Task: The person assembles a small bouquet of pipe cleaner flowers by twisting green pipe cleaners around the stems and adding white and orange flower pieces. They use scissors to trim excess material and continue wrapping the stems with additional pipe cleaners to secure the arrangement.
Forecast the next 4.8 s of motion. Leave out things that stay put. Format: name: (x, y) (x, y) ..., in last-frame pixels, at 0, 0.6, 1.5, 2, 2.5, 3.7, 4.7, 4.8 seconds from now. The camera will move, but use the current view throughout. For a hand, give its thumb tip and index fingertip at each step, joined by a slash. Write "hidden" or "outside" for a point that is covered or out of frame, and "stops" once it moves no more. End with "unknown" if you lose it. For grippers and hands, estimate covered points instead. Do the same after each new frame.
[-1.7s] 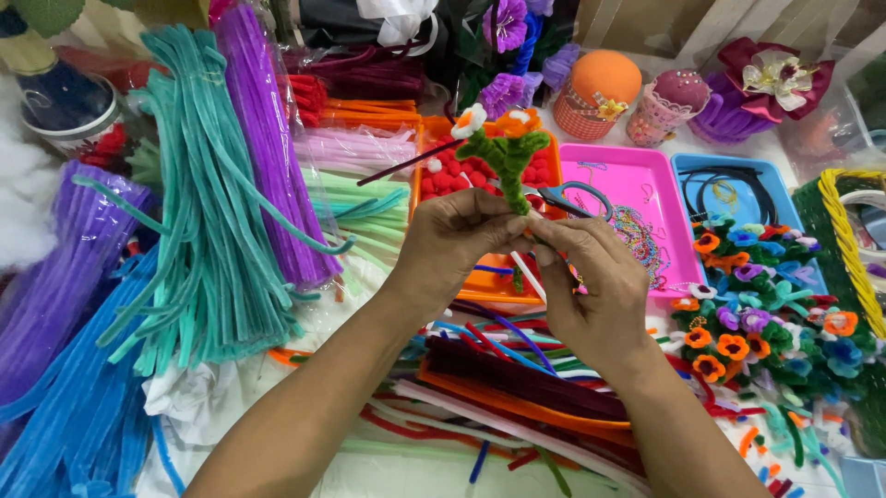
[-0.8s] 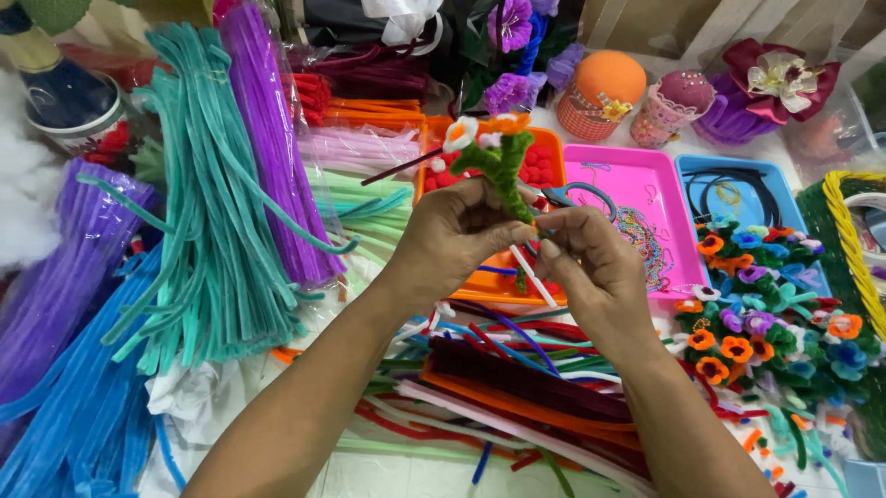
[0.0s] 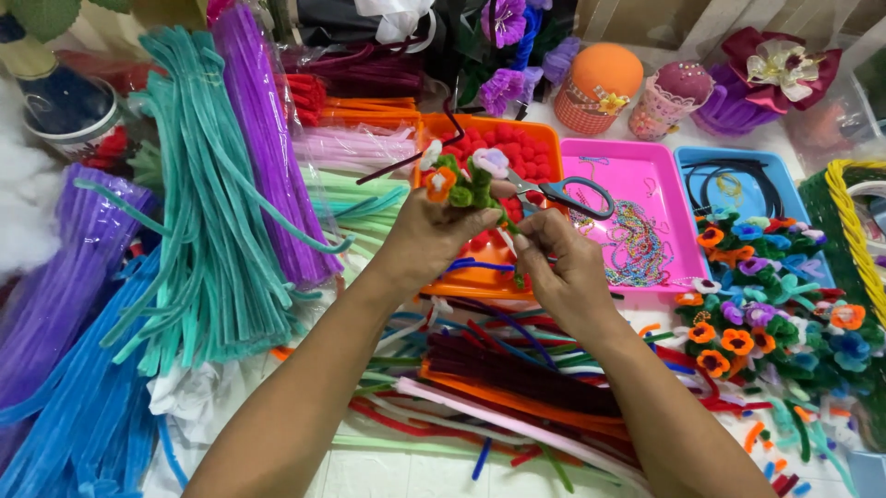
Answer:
small pipe cleaner flower bouquet: (468, 187) (465, 188) (489, 211) (548, 267) (565, 308) (589, 324) (585, 322) (582, 319)
scissors with blue-black handles: (544, 190) (526, 191) (684, 248) (620, 397) (614, 379) (629, 401) (684, 396) (701, 386)
left hand: (506, 210)/(508, 187) (502, 220)/(495, 189) (524, 237)/(521, 222) (600, 290)/(593, 275) (618, 325)/(611, 325) (632, 348)/(629, 348) (626, 344)/(626, 344) (618, 338)/(622, 336)
right hand: (520, 238)/(514, 237) (588, 198)/(582, 184) (676, 288)/(684, 285) (647, 447)/(572, 419) (621, 421)/(563, 388) (611, 420)/(601, 442) (687, 440)/(627, 422) (685, 426)/(646, 401)

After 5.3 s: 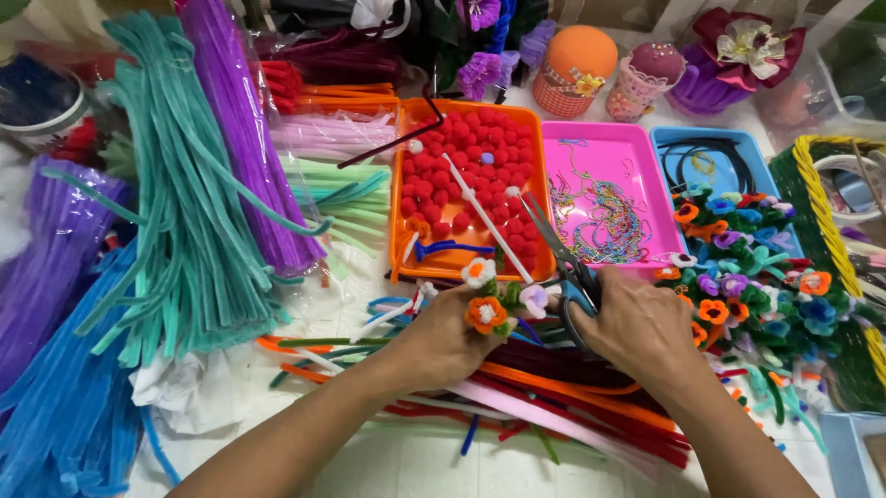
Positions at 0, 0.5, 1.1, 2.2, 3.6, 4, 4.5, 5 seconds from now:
small pipe cleaner flower bouquet: (498, 303) (454, 251) (456, 228) (467, 223) (412, 188) (423, 198) stops
scissors with blue-black handles: (570, 267) (559, 270) (564, 325) (564, 325) (544, 260) (546, 256) (553, 259) (547, 274)
left hand: (507, 327)/(507, 328) (464, 291)/(473, 311) (457, 252)/(449, 259) (464, 242)/(465, 251) (420, 212)/(432, 232) (434, 227)/(441, 232) (441, 229)/(438, 211) (440, 219)/(446, 232)
right hand: (566, 305)/(606, 306) (562, 293)/(603, 282) (477, 257)/(480, 243) (495, 236)/(487, 218) (533, 250)/(543, 231) (553, 276)/(552, 239) (574, 285)/(563, 244) (469, 360)/(456, 350)

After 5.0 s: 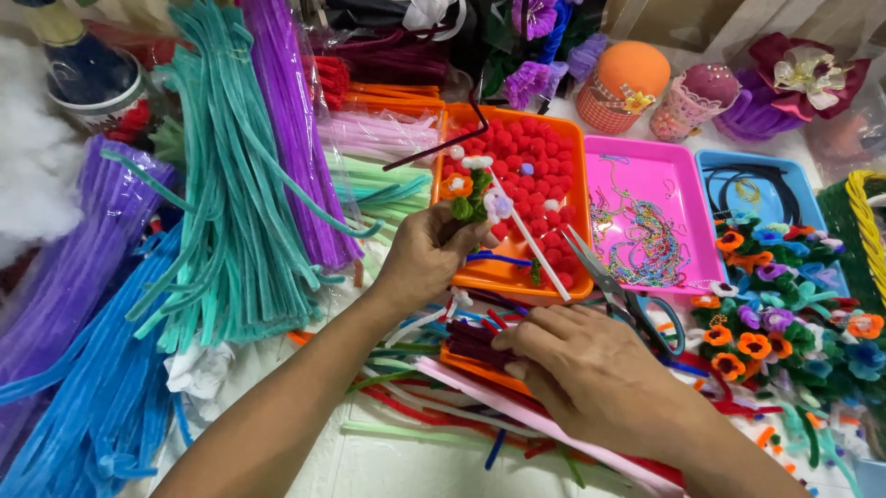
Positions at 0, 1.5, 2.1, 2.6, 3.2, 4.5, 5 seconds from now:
small pipe cleaner flower bouquet: (473, 196) (508, 219) (503, 228) (501, 221) (521, 255) (504, 234) (507, 237)
left hand: (487, 223)/(490, 236) (496, 245)/(497, 255) (500, 251)/(490, 272) (497, 245)/(501, 254) (507, 269)/(520, 269) (498, 254)/(507, 266) (505, 263)/(508, 276)
right hand: (513, 368)/(498, 356) (507, 239)/(521, 217) (505, 241)/(511, 232) (534, 230)/(548, 184) (539, 252)/(531, 238) (543, 247)/(527, 228) (526, 265)/(513, 253)

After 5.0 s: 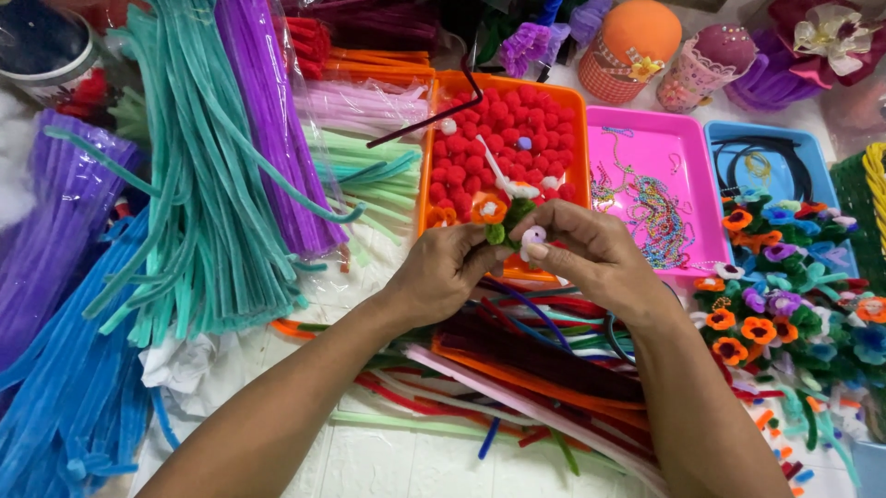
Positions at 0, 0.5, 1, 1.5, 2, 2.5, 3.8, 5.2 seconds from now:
small pipe cleaner flower bouquet: (508, 220) (508, 223) (477, 181) (441, 219) (459, 290) (412, 246) (391, 228) (430, 265)
long royal blue pipe cleaner: (536, 308) (536, 308) (536, 308) (536, 308) (538, 323) (530, 342) (427, 319) (532, 392)
left hand: (506, 248)/(509, 262) (501, 248)/(501, 266) (487, 215)/(494, 229) (457, 257)/(475, 264) (442, 316)/(430, 327) (411, 277)/(426, 269) (410, 260)/(433, 256) (433, 296)/(454, 297)
right hand: (529, 250)/(514, 237) (529, 243)/(515, 237) (590, 219)/(564, 191) (518, 342)/(515, 323) (566, 381)/(558, 350) (608, 424)/(585, 385) (470, 362)/(443, 318) (534, 318)/(517, 300)

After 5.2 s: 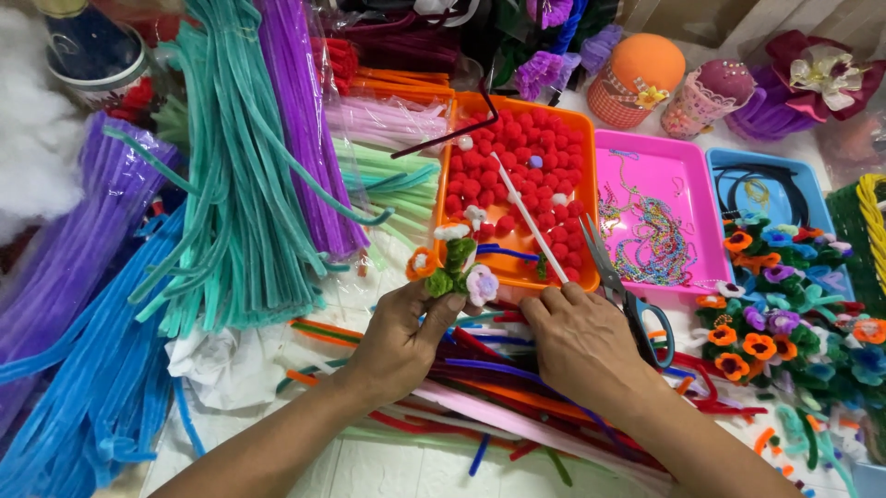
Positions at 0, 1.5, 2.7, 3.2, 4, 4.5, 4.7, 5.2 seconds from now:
small pipe cleaner flower bouquet: (455, 270) (476, 289) (552, 267) (547, 291) (527, 282) (537, 300) (546, 322) (555, 328)
left hand: (459, 298)/(476, 301) (466, 311)/(464, 318) (537, 289)/(567, 287) (540, 311)/(521, 319) (522, 297)/(524, 300) (522, 316)/(514, 322) (534, 332)/(537, 329) (538, 331)/(525, 338)
right hand: (546, 327)/(531, 310) (557, 366)/(532, 357) (578, 303)/(571, 285) (563, 322)/(563, 306) (559, 313)/(541, 280) (621, 310)/(604, 254) (565, 315)/(548, 275) (558, 308)/(564, 314)

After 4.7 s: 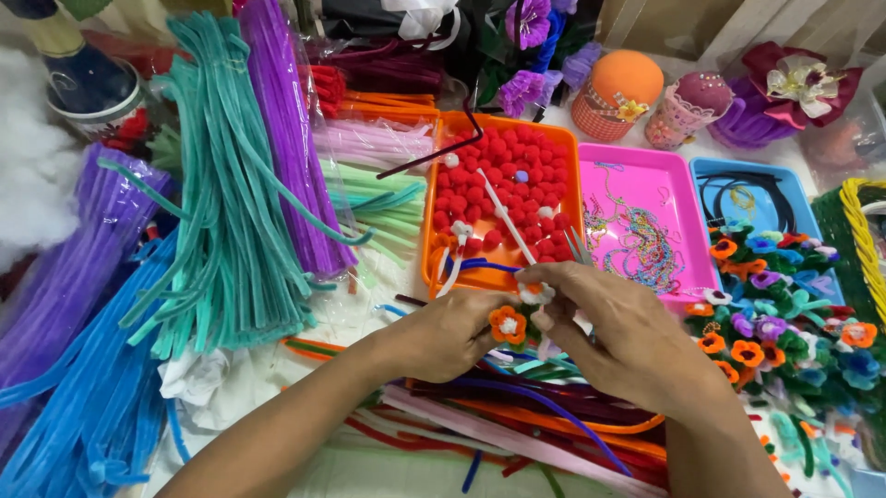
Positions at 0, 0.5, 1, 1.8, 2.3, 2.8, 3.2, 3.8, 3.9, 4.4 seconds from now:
small pipe cleaner flower bouquet: (525, 321) (533, 326) (518, 297) (518, 293) (493, 258) (504, 309) (499, 322) (494, 325) stops
scissors with blue-black handles: (579, 249) (579, 249) (579, 249) (579, 249) (579, 249) (618, 293) (624, 298) (614, 278) (620, 278) (579, 244)
left hand: (514, 331)/(518, 328) (518, 330)/(506, 337) (498, 315)/(503, 318) (504, 309)/(510, 319) (492, 283)/(509, 286) (509, 330)/(509, 341) (502, 344)/(511, 337) (496, 343)/(507, 339) stops
right hand: (540, 312)/(523, 274) (535, 307)/(541, 312) (634, 250)/(628, 202) (540, 304)/(528, 285) (581, 287)/(567, 277) (589, 345)/(593, 338) (627, 318)/(644, 272) (615, 305)/(616, 259) (623, 297)/(622, 251) (591, 265)/(575, 220)

